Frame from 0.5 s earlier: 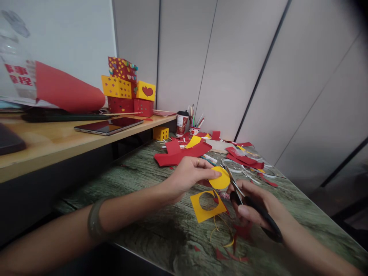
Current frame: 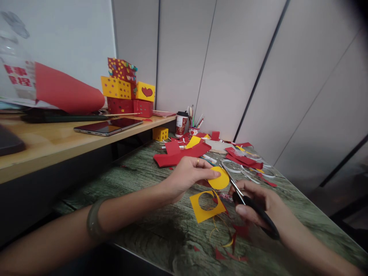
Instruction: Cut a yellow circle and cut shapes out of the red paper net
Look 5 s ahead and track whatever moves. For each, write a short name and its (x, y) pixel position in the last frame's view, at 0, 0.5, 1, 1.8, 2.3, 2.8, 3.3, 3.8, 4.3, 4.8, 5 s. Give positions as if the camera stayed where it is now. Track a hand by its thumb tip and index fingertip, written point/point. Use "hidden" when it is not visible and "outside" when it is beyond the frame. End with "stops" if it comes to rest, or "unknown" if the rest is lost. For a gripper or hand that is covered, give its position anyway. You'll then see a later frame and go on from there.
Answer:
left hand: (222, 175)/(219, 176) (222, 172)/(217, 173) (224, 179)/(221, 178) (220, 176)/(221, 172) (223, 179)/(224, 179) (223, 179)/(224, 179) (224, 179)/(224, 179) (223, 184)/(224, 183) stops

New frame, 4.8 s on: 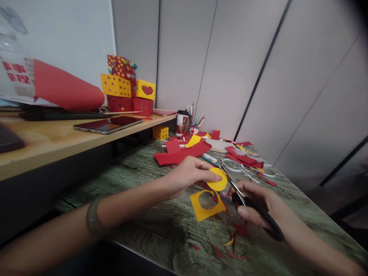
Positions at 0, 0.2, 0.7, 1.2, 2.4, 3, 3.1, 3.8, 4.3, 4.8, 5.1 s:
left hand: (223, 180)/(224, 180) (223, 181)/(224, 181) (222, 181)/(225, 181) (222, 179)/(223, 180) (223, 181)/(222, 181) (223, 180)/(222, 181) (224, 181)/(222, 181) (222, 172)/(218, 172) stops

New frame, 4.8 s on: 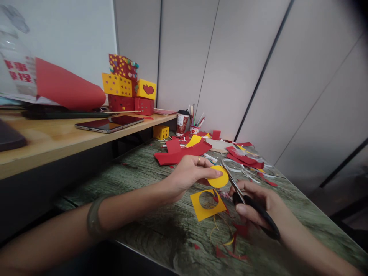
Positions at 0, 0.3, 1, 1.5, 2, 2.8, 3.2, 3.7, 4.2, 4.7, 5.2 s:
yellow paper circle: (218, 176) (218, 176) (219, 168) (222, 174) (222, 174) (220, 174) (220, 174) (221, 174) (219, 173) (219, 174) (217, 171)
black-handled scissors: (245, 200) (244, 199) (246, 190) (247, 194) stops
left hand: (224, 174)/(219, 174) (224, 174)/(218, 174) (219, 173)/(218, 165) (221, 175)/(218, 170) (221, 174)/(218, 169) (221, 175)/(221, 170) (222, 176)/(221, 171) (222, 175)/(220, 170) stops
right hand: (230, 205)/(234, 203) (228, 207)/(234, 202) (235, 192)/(233, 191) (232, 199)/(234, 198) (230, 199)/(232, 196) (231, 201)/(230, 198) (232, 200)/(232, 199) (230, 199)/(232, 199) (230, 202)/(233, 200) (232, 202)/(235, 200) (228, 201)/(234, 197)

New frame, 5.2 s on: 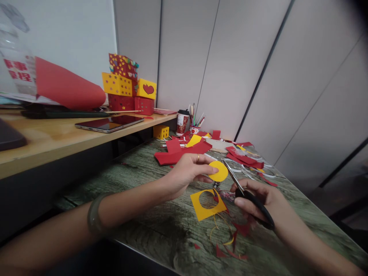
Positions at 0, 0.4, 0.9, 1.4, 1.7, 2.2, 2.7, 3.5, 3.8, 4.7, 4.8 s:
yellow paper circle: (217, 171) (221, 174) (222, 177) (221, 177) (221, 177) (221, 176) (220, 175) (220, 177) (221, 172) (219, 167) (219, 167)
left hand: (219, 172)/(221, 167) (222, 176)/(223, 168) (223, 177)/(224, 172) (222, 176)/(225, 171) (223, 176)/(225, 172) (223, 176)/(224, 171) (222, 175)/(219, 169) (223, 175)/(219, 167) (219, 170)/(216, 166) (219, 169)/(213, 169) (219, 169)/(213, 170)
right hand: (228, 201)/(234, 196) (235, 202)/(234, 201) (233, 203)/(233, 200) (232, 203)/(233, 202) (233, 203)/(234, 203) (231, 203)/(237, 203) (231, 202)/(235, 202) (230, 206)/(236, 201) (233, 198)/(232, 198) (236, 197)/(229, 194) (236, 199)/(230, 195)

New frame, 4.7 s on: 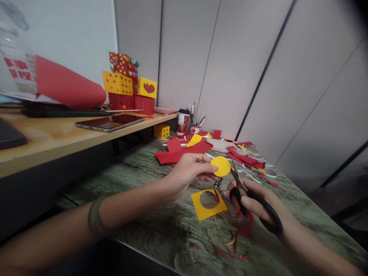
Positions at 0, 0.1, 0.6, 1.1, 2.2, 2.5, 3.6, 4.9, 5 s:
yellow paper circle: (220, 166) (220, 166) (223, 170) (224, 172) (225, 174) (225, 174) (224, 171) stops
left hand: (220, 169)/(215, 168) (221, 169)/(215, 169) (223, 174)/(219, 173) (224, 175)/(219, 176) (226, 178)/(219, 177) (226, 177)/(219, 176) (224, 169)/(219, 172) stops
right hand: (237, 197)/(231, 194) (238, 199)/(231, 195) (236, 196)/(231, 194) (236, 196)/(233, 196) (238, 200)/(239, 201) (237, 201)/(238, 200) (240, 201)/(234, 196) (233, 196)/(239, 196) (235, 197)/(239, 195)

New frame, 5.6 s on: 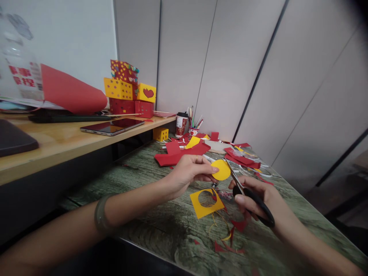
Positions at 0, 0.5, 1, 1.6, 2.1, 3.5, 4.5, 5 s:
right hand: (229, 196)/(235, 195) (232, 199)/(233, 198) (228, 199)/(235, 198) (229, 198)/(229, 196) (229, 198)/(227, 195) (227, 198)/(230, 196) (227, 204)/(233, 199) (228, 200)/(232, 199)

